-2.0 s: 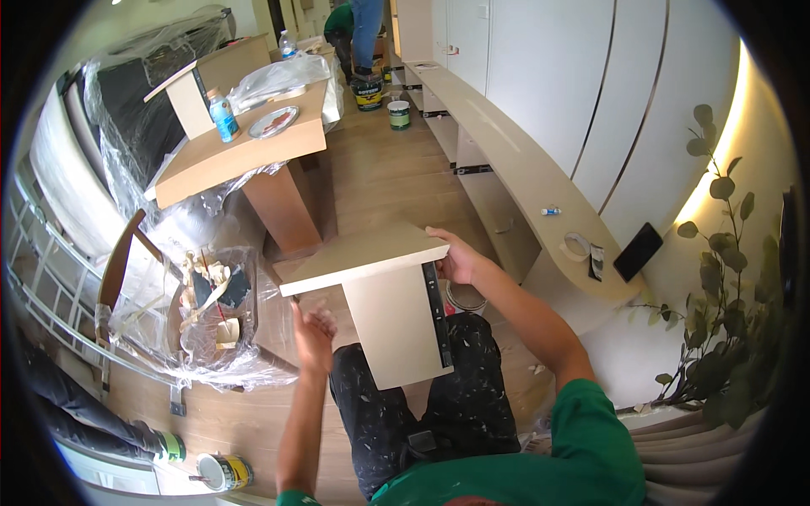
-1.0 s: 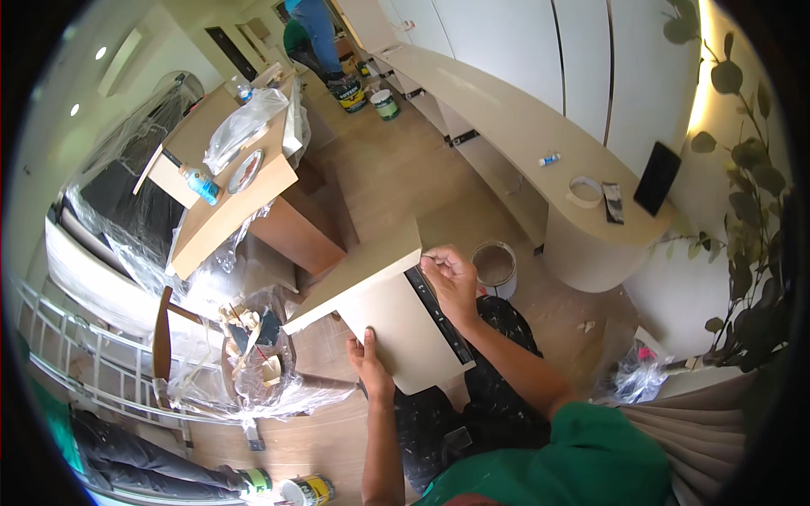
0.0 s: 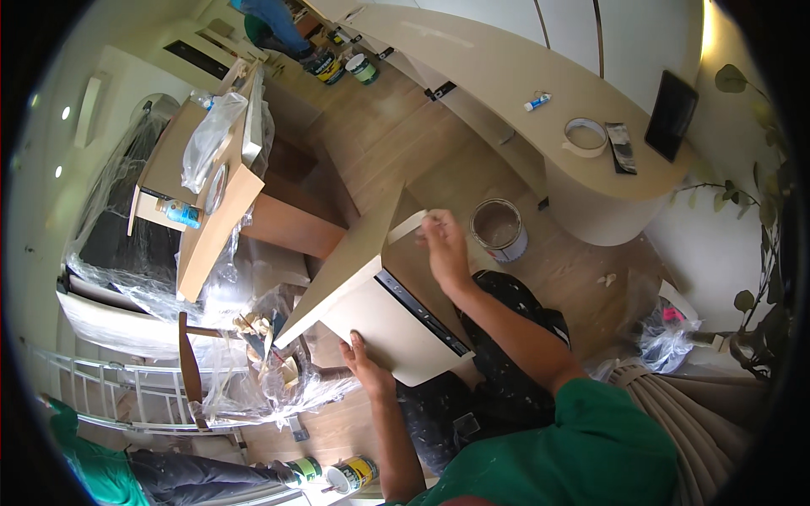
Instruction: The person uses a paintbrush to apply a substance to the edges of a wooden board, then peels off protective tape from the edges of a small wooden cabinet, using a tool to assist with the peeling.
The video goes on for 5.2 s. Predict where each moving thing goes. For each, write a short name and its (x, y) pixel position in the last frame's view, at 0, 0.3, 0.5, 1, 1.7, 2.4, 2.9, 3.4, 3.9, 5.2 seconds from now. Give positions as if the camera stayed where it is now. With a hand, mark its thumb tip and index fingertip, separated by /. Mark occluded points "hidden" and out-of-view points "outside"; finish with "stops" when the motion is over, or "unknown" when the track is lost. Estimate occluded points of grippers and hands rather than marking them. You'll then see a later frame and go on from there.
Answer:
beige wooden drawer with black slide rail: (380, 293) (384, 289) (382, 289) (380, 292) (387, 294) (364, 308) stops
strips of beige masking tape: (408, 225) (450, 194) (462, 201) (485, 214) (571, 258) (429, 375) (387, 372) (433, 334) (442, 338) (447, 334)
left hand: (353, 335)/(347, 327) (350, 338)/(346, 329) (348, 339)/(346, 329) (347, 342)/(345, 332) (349, 336)/(344, 329) (435, 366)/(429, 350) (377, 367)/(357, 345) (293, 343)/(281, 339) stops
right hand: (428, 218)/(423, 218) (495, 183)/(492, 184) (521, 197)/(517, 197) (564, 239)/(562, 239) (643, 273)/(635, 271) (440, 362)/(431, 353) (403, 388)/(393, 367) (430, 340)/(421, 321) (435, 341)/(427, 324) (437, 341)/(432, 321)

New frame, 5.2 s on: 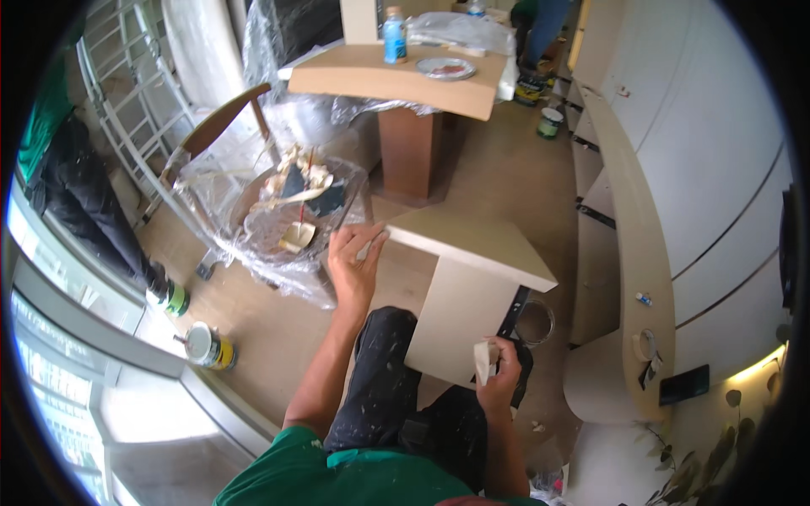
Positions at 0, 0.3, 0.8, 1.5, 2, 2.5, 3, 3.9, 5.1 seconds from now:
strips of beige masking tape: (485, 361) (477, 357) (478, 355) (486, 358) (483, 362) (485, 363) (485, 362) (483, 363) (506, 335)
left hand: (382, 238)/(378, 226) (378, 237)/(376, 232) (379, 235)/(373, 232) (381, 237)/(377, 223) (381, 236)/(375, 231) (380, 231)/(372, 225) (367, 233)/(360, 224) (375, 235)/(370, 227) (435, 301)/(429, 303)
right hand: (473, 357)/(485, 342) (466, 355)/(480, 340) (468, 352)/(480, 338) (476, 353)/(487, 339) (474, 355)/(484, 341) (477, 355)/(485, 341) (477, 355)/(486, 342) (478, 357)/(486, 342) (486, 356)/(517, 321)

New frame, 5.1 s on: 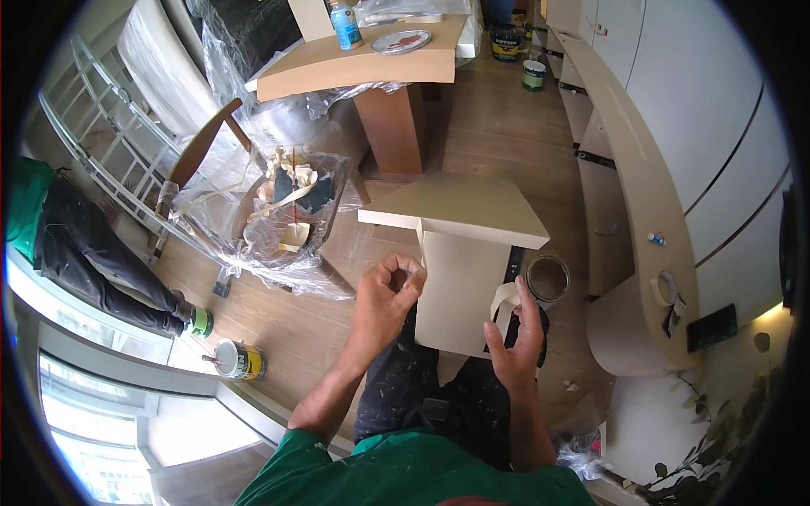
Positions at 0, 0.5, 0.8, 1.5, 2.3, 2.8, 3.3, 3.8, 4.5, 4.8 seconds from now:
strips of beige masking tape: (504, 299) (503, 321) (572, 338) (645, 401) (624, 369) (627, 376) (619, 371) (623, 381) (630, 392) (626, 388)
left hand: (423, 274)/(417, 278) (488, 352)/(489, 340) (426, 292)/(421, 272) (359, 233)/(357, 212) (355, 225)/(353, 219) (353, 226)/(355, 217) (364, 229)/(363, 223) (358, 226)/(357, 216) (360, 229)/(357, 221) (357, 224)/(354, 214)
right hand: (487, 323)/(514, 283) (496, 298)/(501, 280) (593, 339)/(592, 320) (675, 425)/(674, 401) (660, 392)/(658, 367) (658, 394)/(655, 371) (658, 391)/(656, 369) (655, 400)/(652, 378) (661, 407)/(661, 386) (659, 403)/(661, 383)

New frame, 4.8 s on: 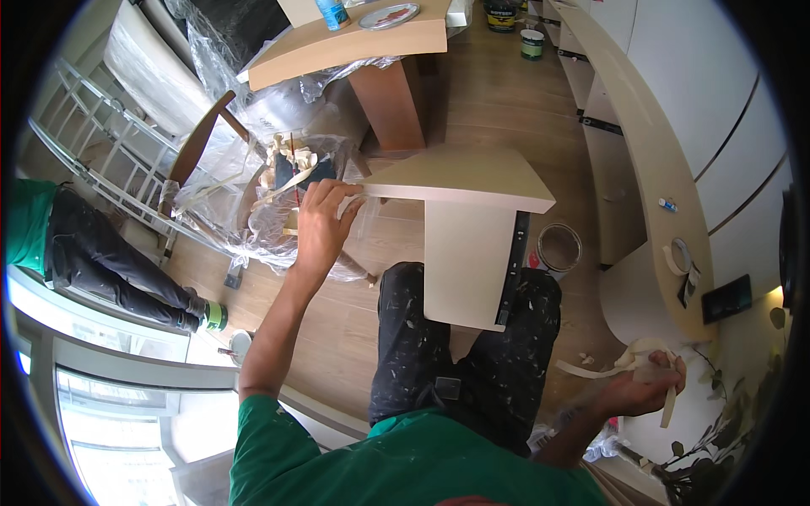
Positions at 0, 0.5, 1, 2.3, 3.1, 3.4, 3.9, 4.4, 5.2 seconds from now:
strips of beige masking tape: (643, 362) (647, 363) (646, 367) (644, 362) (555, 323) (483, 347) (420, 305) (393, 351) hidden
left hand: (358, 201)/(353, 191) (357, 201)/(356, 193) (349, 205)/(353, 191) (353, 205)/(354, 194) (525, 351)/(523, 334) (489, 351)/(486, 327) (385, 296)/(392, 302) (355, 338)/(370, 332) (305, 320)/(376, 328)
right hand: (677, 379)/(678, 358) (679, 381)/(680, 359) (681, 381)/(679, 359) (680, 382)/(680, 358) (564, 337)/(581, 304) (482, 357)/(486, 313) (483, 359)/(489, 326) (409, 358)/(415, 310) (387, 356)/(375, 318)

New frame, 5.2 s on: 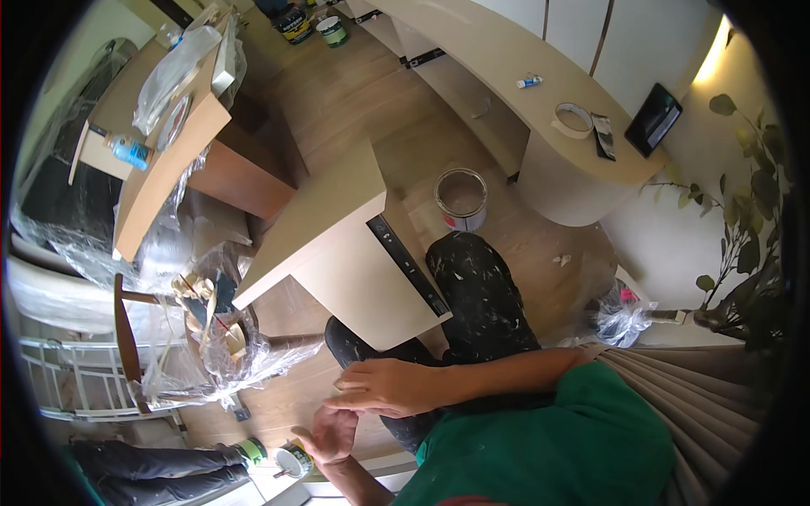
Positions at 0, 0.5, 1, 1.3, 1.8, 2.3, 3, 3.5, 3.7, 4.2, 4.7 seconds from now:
strips of beige masking tape: hidden hidden (243, 382) (205, 371) (203, 349) (207, 350) stops
dark blue paint-stained scraper: (225, 291) (225, 291) (225, 291) (225, 291) (225, 291) (225, 291) (225, 291) (225, 291) (222, 294) (157, 265) (114, 270)
left hand: (286, 430)/(342, 395) (313, 407)/(337, 375) (222, 384)/(234, 364) (184, 363)/(189, 369) (205, 358)/(203, 362) (204, 358)/(195, 355) (193, 314)/(183, 312) (233, 283)/(215, 271) (222, 276)/(210, 272) (142, 267)/(145, 273) (111, 256)/(115, 265)
right hand: (364, 414)/(325, 397) (355, 410)/(318, 369) (436, 341)/(417, 328) (466, 306)/(456, 301) (465, 290)/(456, 283) (468, 289)/(458, 284) (478, 278)/(469, 274) (474, 284)/(464, 279) (473, 286)/(464, 279) (471, 284)/(461, 277) (478, 268)/(471, 252)

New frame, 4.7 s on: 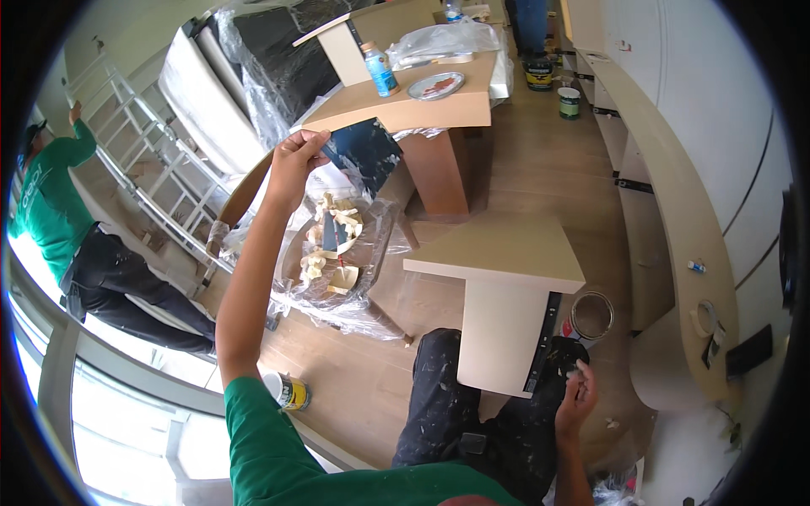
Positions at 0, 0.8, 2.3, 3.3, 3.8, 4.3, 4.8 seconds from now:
beige wooden drawer with black slide rail: (504, 293) (483, 286) (411, 276) (460, 277) stops
dark blue paint-stained scraper: (363, 154) (563, 390) (516, 326) (614, 260) (565, 245) (561, 244) (557, 243)
left hand: (326, 134)/(323, 144) (434, 342)/(428, 328) (360, 269)/(360, 289) (413, 247)/(393, 265) (410, 239)/(390, 259) stops
right hand: (574, 378)/(578, 363) (540, 393)/(544, 374) (530, 323)/(520, 305) (613, 247)/(626, 229) (556, 241)/(580, 216) (550, 242)/(570, 219) (550, 243)/(569, 224)

